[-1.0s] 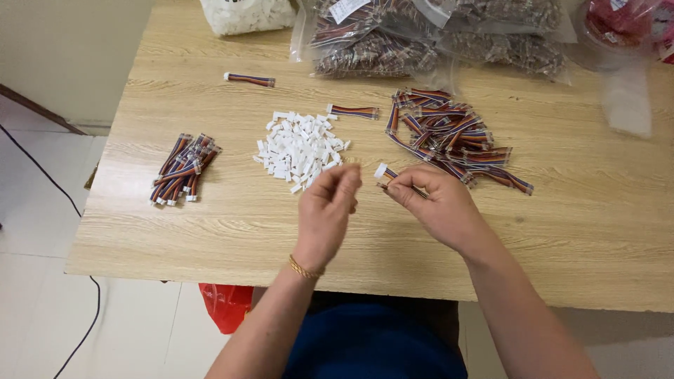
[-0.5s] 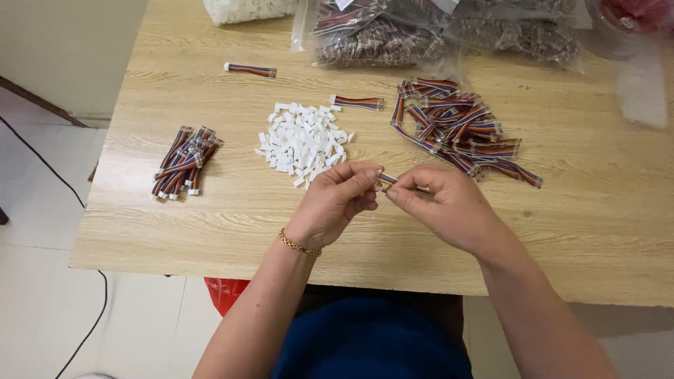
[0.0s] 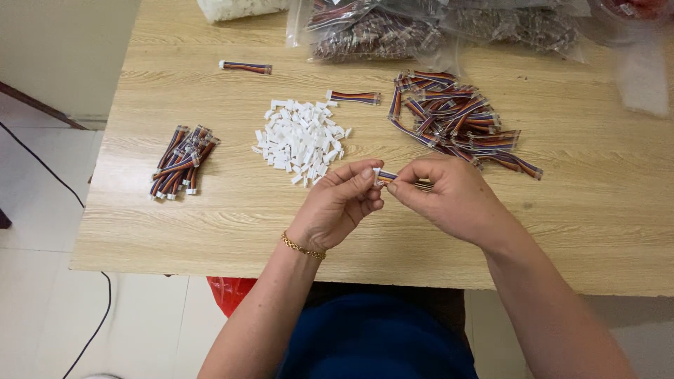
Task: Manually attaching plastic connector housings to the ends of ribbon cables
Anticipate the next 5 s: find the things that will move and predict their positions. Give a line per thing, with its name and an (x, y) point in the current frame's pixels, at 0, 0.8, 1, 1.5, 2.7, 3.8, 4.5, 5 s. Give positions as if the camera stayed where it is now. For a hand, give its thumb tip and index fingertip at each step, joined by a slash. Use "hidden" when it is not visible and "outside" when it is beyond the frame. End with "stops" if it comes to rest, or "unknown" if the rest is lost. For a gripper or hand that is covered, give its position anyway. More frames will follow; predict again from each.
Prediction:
right hand: (395, 189)/(394, 193) (391, 186)/(397, 192) (390, 185)/(399, 193) (393, 187)/(400, 194) (389, 187)/(398, 194) (392, 183)/(401, 192) (388, 176)/(394, 183) (382, 175)/(389, 182)

